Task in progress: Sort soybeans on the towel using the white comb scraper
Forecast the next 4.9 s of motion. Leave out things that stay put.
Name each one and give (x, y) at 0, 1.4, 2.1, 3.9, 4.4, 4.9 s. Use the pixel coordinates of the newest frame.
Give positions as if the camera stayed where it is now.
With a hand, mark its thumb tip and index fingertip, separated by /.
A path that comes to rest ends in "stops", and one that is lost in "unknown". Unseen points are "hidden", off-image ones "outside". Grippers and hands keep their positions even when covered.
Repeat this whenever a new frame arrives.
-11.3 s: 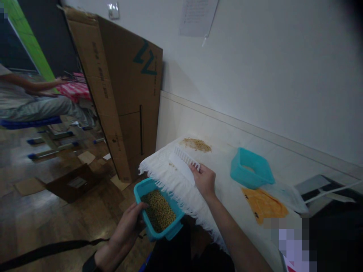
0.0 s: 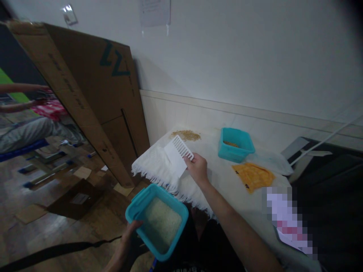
white comb scraper: (178, 154) (168, 156) (178, 170) (213, 155) (205, 164) (204, 170)
teal container of rice: hidden (153, 218) (155, 220) (162, 216) stops
right hand: (183, 157)/(181, 158) (171, 156)/(173, 155) (189, 176)/(181, 171) (221, 155)/(222, 151) (213, 162)/(214, 157) (214, 169)/(215, 162)

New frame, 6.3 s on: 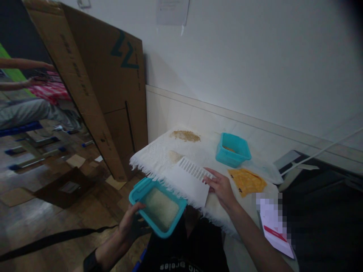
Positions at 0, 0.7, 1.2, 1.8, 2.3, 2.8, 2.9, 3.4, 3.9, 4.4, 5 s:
white comb scraper: (191, 180) (196, 169) (188, 173) (189, 162) (186, 164) (179, 164) (177, 170) (203, 155) (196, 166) (196, 171) (195, 177)
teal container of rice: (158, 206) (156, 205) (154, 203) (153, 202) (152, 201) (152, 201) (152, 201) (152, 201) (154, 202) stops
left hand: (146, 205)/(143, 204) (142, 203)/(141, 203) (141, 201)/(139, 203) (140, 200)/(138, 200) (139, 199)/(136, 201) unknown
right hand: (201, 176)/(202, 169) (204, 168)/(205, 163) (196, 170)/(198, 166) (197, 159)/(199, 154) (194, 161)/(196, 156) (188, 163)/(189, 157) (185, 166)/(186, 160) (211, 154)/(214, 150) (205, 163)/(206, 159) (204, 168)/(206, 163) (206, 173)/(207, 168)

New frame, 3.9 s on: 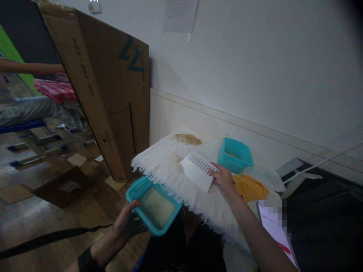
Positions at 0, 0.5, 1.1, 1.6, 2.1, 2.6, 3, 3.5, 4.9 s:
white comb scraper: (199, 170) (198, 175) (197, 182) (191, 185) (193, 179) (185, 188) (201, 172) (190, 175) (186, 164)
teal container of rice: (154, 206) (155, 206) (156, 206) (155, 205) (154, 203) (153, 204) (152, 202) (150, 201) (148, 200)
left hand: (142, 203)/(140, 204) (142, 203)/(139, 204) (143, 204)/(139, 205) (142, 203)/(139, 204) (141, 202)/(138, 201) (141, 202)/(137, 202) (139, 201)/(137, 201) (138, 199)/(135, 201) (135, 198)/(132, 200)
right hand: (208, 168)/(209, 163) (207, 173)/(208, 168) (208, 178)/(209, 173) (203, 182)/(203, 176) (203, 176)/(204, 171) (196, 182)/(197, 176) (209, 170)/(212, 165) (200, 172)/(201, 167) (192, 162)/(196, 157)

